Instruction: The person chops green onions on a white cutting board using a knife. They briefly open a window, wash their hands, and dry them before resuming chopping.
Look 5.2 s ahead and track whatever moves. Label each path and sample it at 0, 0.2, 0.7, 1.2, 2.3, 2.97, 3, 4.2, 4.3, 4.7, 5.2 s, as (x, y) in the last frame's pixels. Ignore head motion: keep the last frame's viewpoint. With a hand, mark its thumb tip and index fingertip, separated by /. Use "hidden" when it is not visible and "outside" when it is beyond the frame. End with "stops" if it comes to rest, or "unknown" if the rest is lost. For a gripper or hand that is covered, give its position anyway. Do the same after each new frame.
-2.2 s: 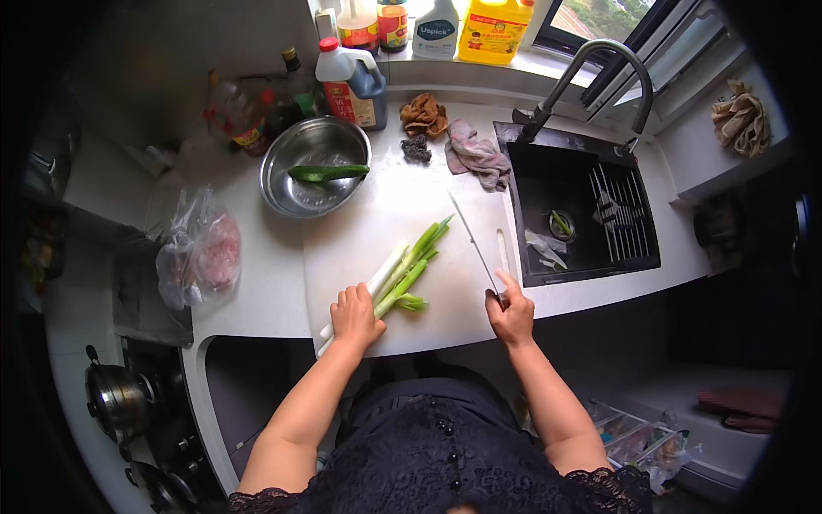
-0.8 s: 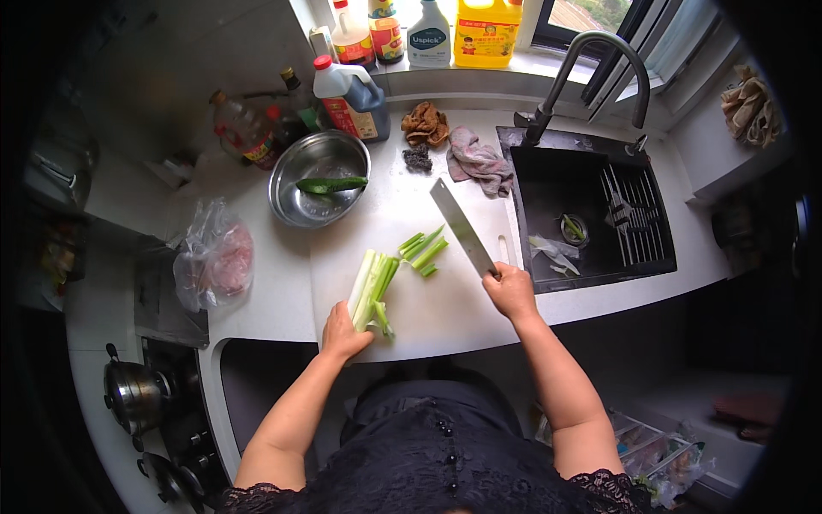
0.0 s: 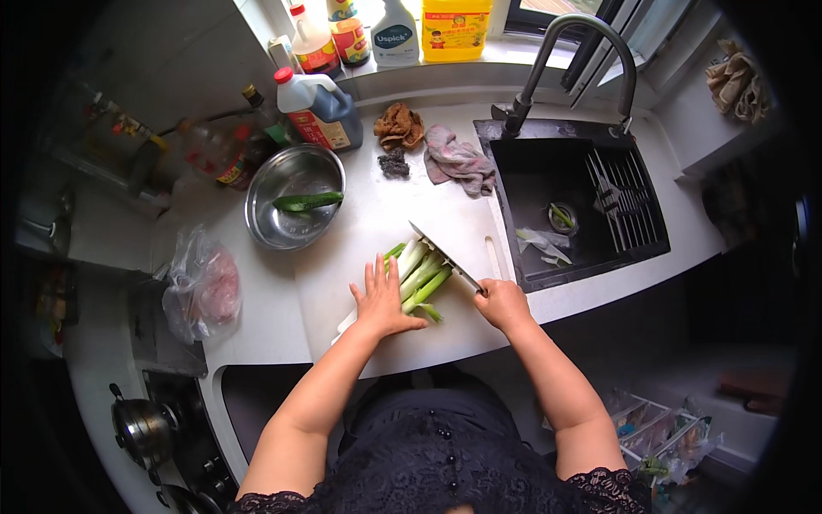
steel cleaver knife: (447, 260) (447, 263) (458, 274) (459, 274) (426, 278) (424, 272) (422, 270) (423, 275) (419, 267) (419, 271) (420, 275)
bunch of green onions: (396, 287) (398, 288) (392, 301) (391, 304) (378, 309) stops
left hand: (420, 324)/(387, 259) (433, 313)/(398, 248) (432, 330)/(405, 260) (435, 310)/(410, 257) (429, 309)/(418, 276) (425, 302)/(429, 283) stops
right hand: (479, 296)/(479, 288) (479, 300)/(479, 294) (482, 317)/(480, 316) (482, 316)/(481, 317) (466, 318)/(465, 309) (461, 312)/(460, 304) (460, 311)/(460, 304) (461, 313)/(456, 304) (457, 310)/(453, 301) (464, 314)/(458, 303) (462, 321)/(455, 306)

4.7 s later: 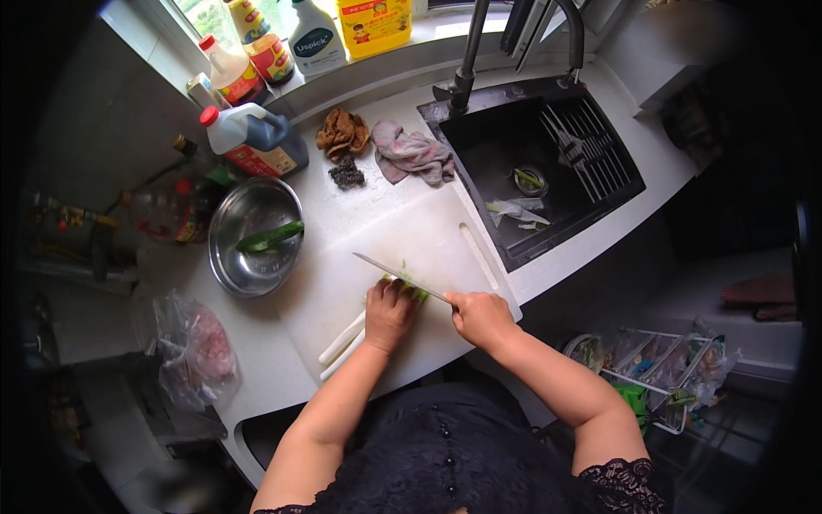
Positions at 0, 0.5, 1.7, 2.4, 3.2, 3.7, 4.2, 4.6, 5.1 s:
steel cleaver knife: (401, 278) (403, 282) (407, 271) (410, 285) (404, 263) (420, 293) (409, 282) (392, 274) (396, 284)
right hand: (458, 309)/(448, 299) (458, 317)/(447, 303) (456, 302)/(447, 293) (466, 314)/(461, 311) (448, 296)/(443, 293) (475, 320)/(464, 311) (464, 308)/(456, 303) (440, 297)/(434, 292) (454, 310)/(444, 303)

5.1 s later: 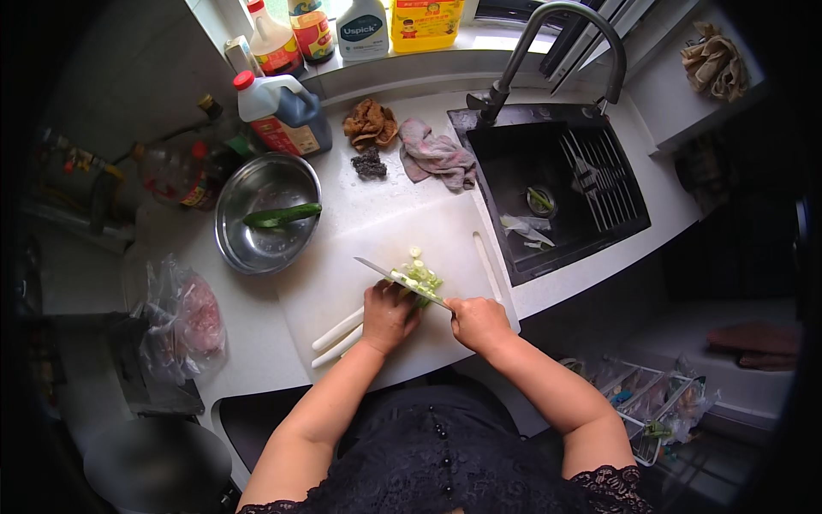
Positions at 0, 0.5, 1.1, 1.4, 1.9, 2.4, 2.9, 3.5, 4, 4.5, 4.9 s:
steel cleaver knife: (403, 281) (401, 278) (394, 273) (400, 276) (419, 282) (403, 273) (414, 262) (401, 281) (422, 293) (411, 292) (417, 296)
right hand: (457, 315)/(447, 307) (453, 310)/(448, 305) (442, 304)/(435, 296) (455, 311)/(445, 302) (471, 314)/(462, 308) (451, 304)/(448, 302) (461, 298)/(454, 291) (457, 313)/(451, 309) (478, 328)/(471, 323) (467, 325)/(462, 318) (476, 329)/(471, 325)

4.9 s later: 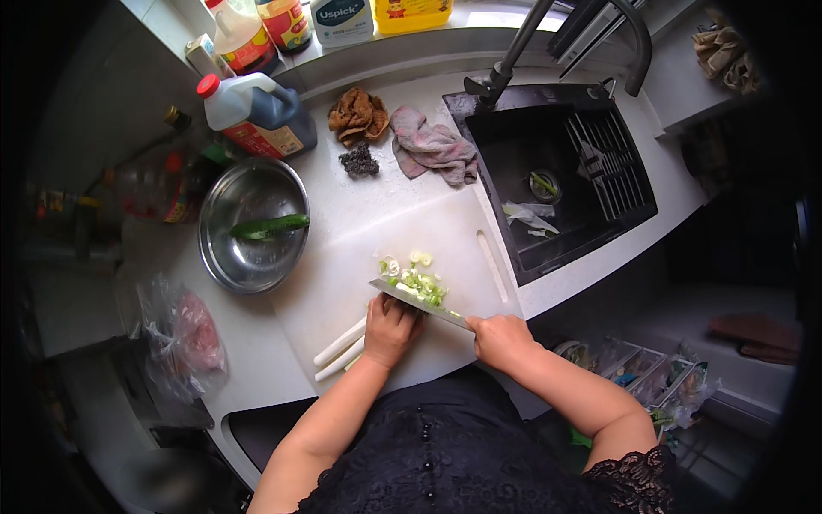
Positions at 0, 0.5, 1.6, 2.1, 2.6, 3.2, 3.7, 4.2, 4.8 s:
steel cleaver knife: (420, 303) (388, 285) (406, 278) (414, 277) (404, 287) (406, 302) (398, 295) (407, 300) (384, 284)
right hand: (483, 337)/(477, 331) (442, 318)/(441, 314) (458, 311)/(452, 304) (467, 309)/(462, 304) (464, 322)/(457, 317) (466, 339)/(462, 331) (458, 332)/(453, 325) (468, 337)/(466, 333) (439, 318)/(438, 312)

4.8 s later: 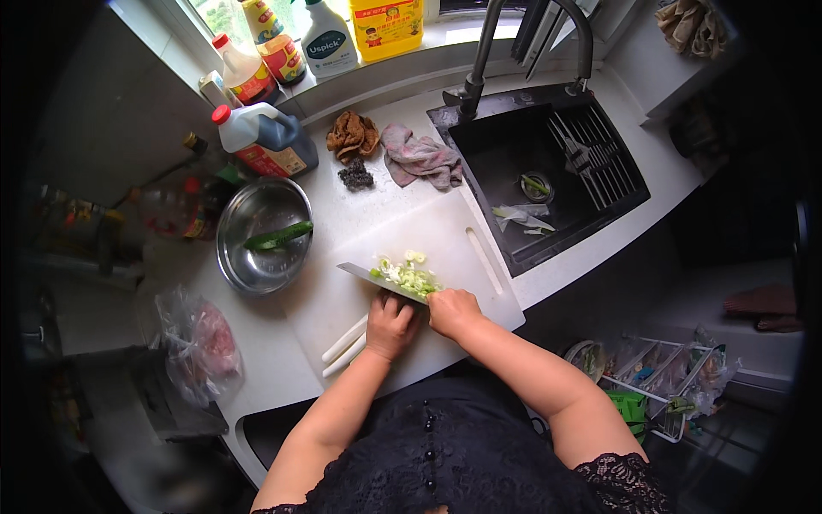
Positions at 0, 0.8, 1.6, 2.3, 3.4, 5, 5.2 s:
steel cleaver knife: (385, 284) (397, 283) (410, 301) (391, 297) (386, 293) (406, 306) (404, 305)
right hand: (438, 312)/(438, 308) (450, 311)/(448, 306) (470, 334)/(465, 330) (449, 329)/(449, 329) (442, 322)/(442, 321) (466, 336)/(461, 331) (464, 338)/(461, 332)

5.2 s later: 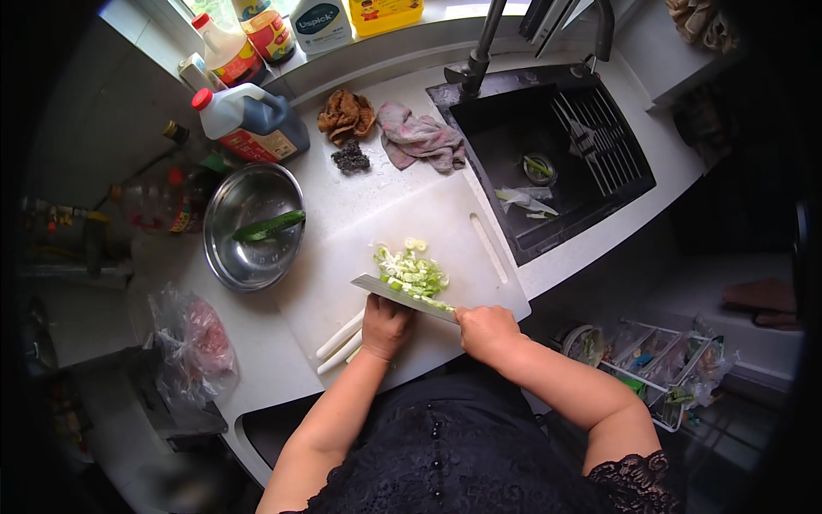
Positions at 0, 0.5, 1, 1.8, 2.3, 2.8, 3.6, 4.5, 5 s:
steel cleaver knife: (405, 297) (405, 293) (395, 285) (381, 280) (386, 284) (415, 265) (426, 267) (451, 228) (451, 228)
bunch of green onions: (360, 329) (359, 329) (359, 329) (359, 331) (360, 333) (371, 335) (379, 346) (450, 331) (450, 331)
left hand: (413, 308)/(413, 292) (415, 304)/(416, 291) (415, 306)/(416, 291) (415, 307)/(415, 293) (415, 310)/(413, 291) (414, 321)/(401, 307) (430, 307)/(423, 299) unknown
right hand: (468, 331)/(465, 324) (467, 325)/(466, 323) (453, 317)/(453, 315) (439, 308)/(438, 305) (442, 311)/(438, 303) (453, 300)/(453, 270) (453, 304)/(459, 298) unknown

